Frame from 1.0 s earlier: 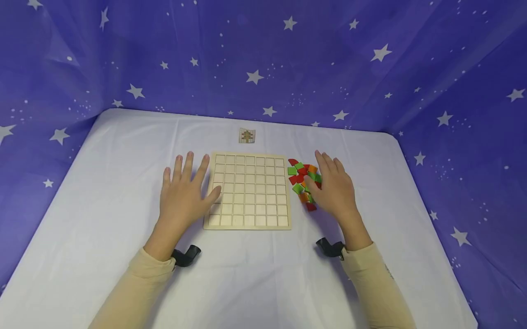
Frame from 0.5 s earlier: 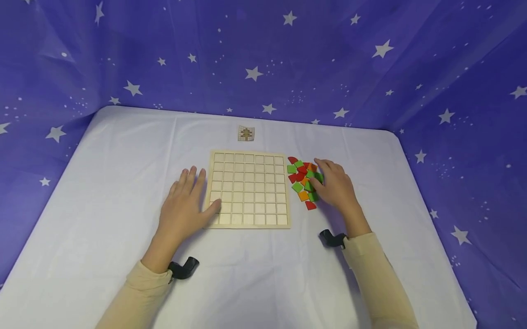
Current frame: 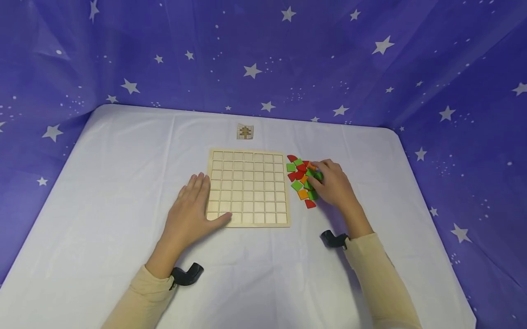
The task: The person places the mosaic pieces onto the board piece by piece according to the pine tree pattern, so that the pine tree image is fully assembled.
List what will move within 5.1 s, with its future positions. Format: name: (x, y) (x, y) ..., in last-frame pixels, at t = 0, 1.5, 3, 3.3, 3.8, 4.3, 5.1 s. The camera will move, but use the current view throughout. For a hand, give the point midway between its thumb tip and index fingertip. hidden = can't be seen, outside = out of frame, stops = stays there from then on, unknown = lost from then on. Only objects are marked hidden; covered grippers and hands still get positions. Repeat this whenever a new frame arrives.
right hand: (309, 171) (308, 167) (303, 165) (304, 167) (309, 164) (300, 173) (313, 182)

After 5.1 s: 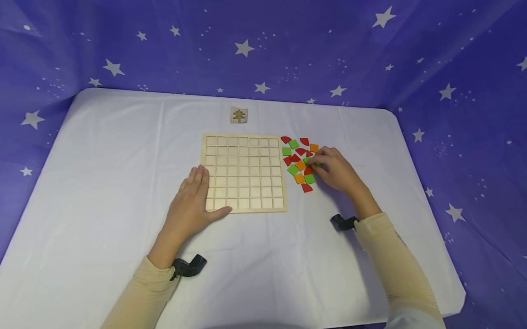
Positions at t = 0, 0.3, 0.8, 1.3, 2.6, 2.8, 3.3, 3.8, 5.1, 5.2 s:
red triangle tile: (310, 154) (310, 154) (309, 154) (311, 151) (310, 150) (310, 149) (308, 145) (296, 140) (242, 142) (242, 142)
right hand: (309, 167) (314, 164) (308, 155) (308, 154) (305, 153) (304, 153) (305, 148) (291, 143) (239, 146) (240, 146)

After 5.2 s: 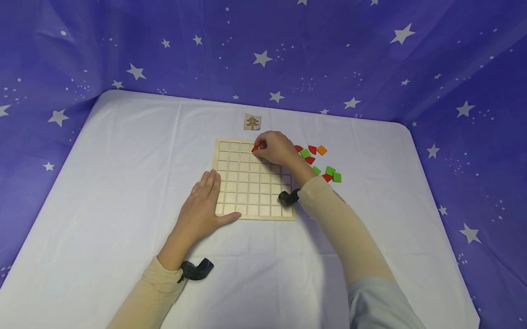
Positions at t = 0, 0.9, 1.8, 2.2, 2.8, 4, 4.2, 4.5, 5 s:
right hand: (253, 152) (253, 150) (272, 144) (306, 143) (321, 151) (317, 149) (314, 149) stops

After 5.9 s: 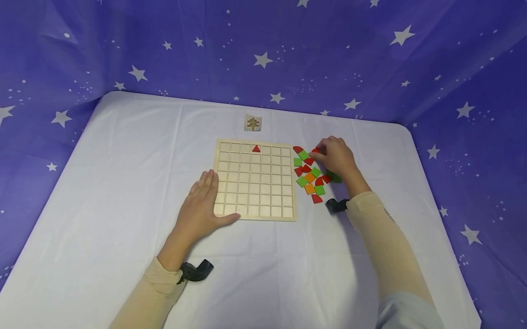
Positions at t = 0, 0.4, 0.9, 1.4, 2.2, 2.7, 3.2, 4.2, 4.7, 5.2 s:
red quarter-circle tile: (315, 151) (314, 151) (314, 152) (312, 151) (310, 156) (310, 155) (310, 155) (310, 154) (289, 146) (250, 151)
right hand: (313, 153) (313, 152) (313, 154) (310, 152) (308, 157) (309, 156) (309, 156) (307, 154) (285, 146) (247, 151)

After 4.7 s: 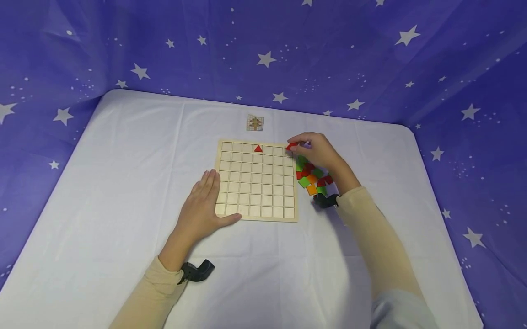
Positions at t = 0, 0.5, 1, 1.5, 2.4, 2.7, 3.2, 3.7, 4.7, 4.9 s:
red quarter-circle tile: (291, 146) (252, 150) (248, 157) stops
right hand: (288, 146) (249, 151) (243, 158) (242, 159) (248, 156) (276, 150) (311, 159) (304, 160) stops

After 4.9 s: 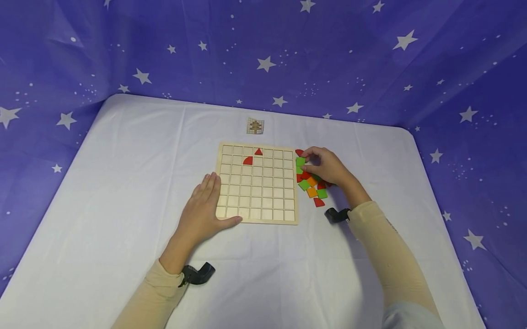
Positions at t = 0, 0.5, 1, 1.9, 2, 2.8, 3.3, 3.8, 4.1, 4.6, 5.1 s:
green square tile: (301, 162) (301, 162) (295, 155) (259, 163) stops
right hand: (300, 163) (300, 163) (294, 156) (257, 164) (256, 164) (255, 163) (256, 163) (289, 145) (302, 149) (298, 153) (299, 155)

